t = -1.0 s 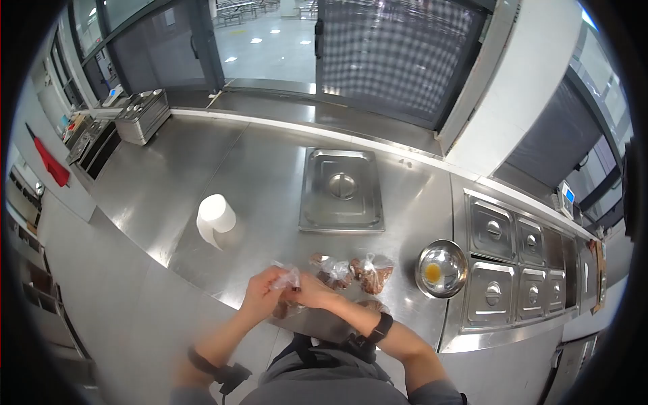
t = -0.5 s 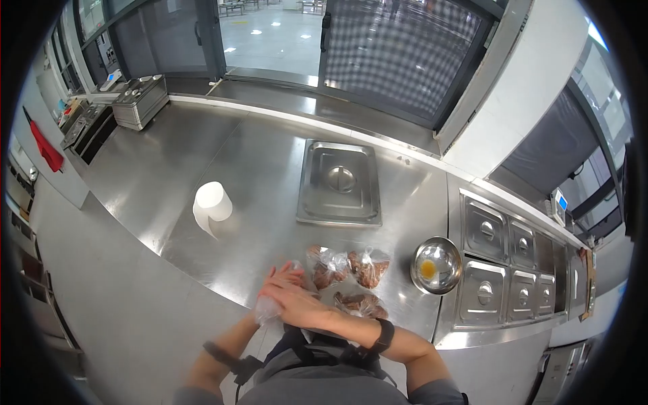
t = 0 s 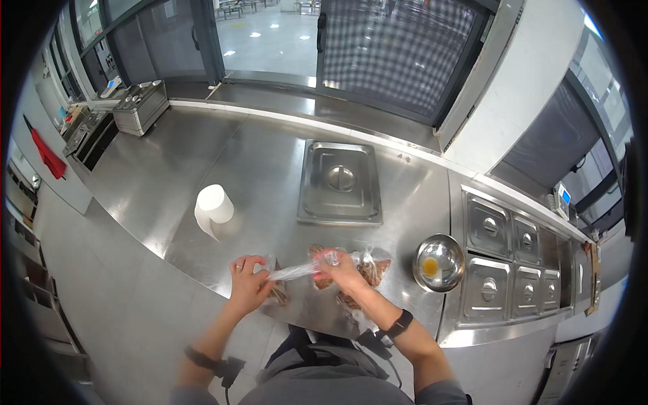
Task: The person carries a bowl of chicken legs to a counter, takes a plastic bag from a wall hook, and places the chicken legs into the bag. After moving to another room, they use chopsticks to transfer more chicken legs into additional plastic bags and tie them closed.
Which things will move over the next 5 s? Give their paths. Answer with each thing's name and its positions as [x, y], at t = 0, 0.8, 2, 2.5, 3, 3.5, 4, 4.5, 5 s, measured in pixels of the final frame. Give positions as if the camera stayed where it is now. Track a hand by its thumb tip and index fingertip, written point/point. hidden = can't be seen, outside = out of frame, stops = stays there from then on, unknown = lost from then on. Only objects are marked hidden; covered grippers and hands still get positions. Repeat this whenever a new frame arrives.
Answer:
small clear bag of chicken legs: [275, 283] [308, 305] [288, 272] [285, 267] [288, 273] [289, 274] [293, 275] [301, 278] [318, 291]
clear bag of chicken legs with loose top: [325, 268] [325, 268] [325, 268] [325, 268] [325, 268] [325, 268] [325, 268] [325, 268] [339, 272]
left hand: [269, 280]/[269, 277] [296, 300]/[294, 297] [282, 280]/[281, 272] [281, 275]/[281, 273] [280, 280]/[283, 279] [277, 279]/[279, 276] [287, 289]/[289, 280] [297, 286]/[300, 276] [342, 274]/[341, 261]
right hand: [316, 264]/[315, 258] [302, 276]/[300, 272] [288, 281]/[291, 274] [285, 278]/[288, 270] [290, 275]/[293, 271] [294, 283]/[298, 278] [297, 284]/[299, 279] [379, 266]/[383, 249] [383, 272]/[383, 267]

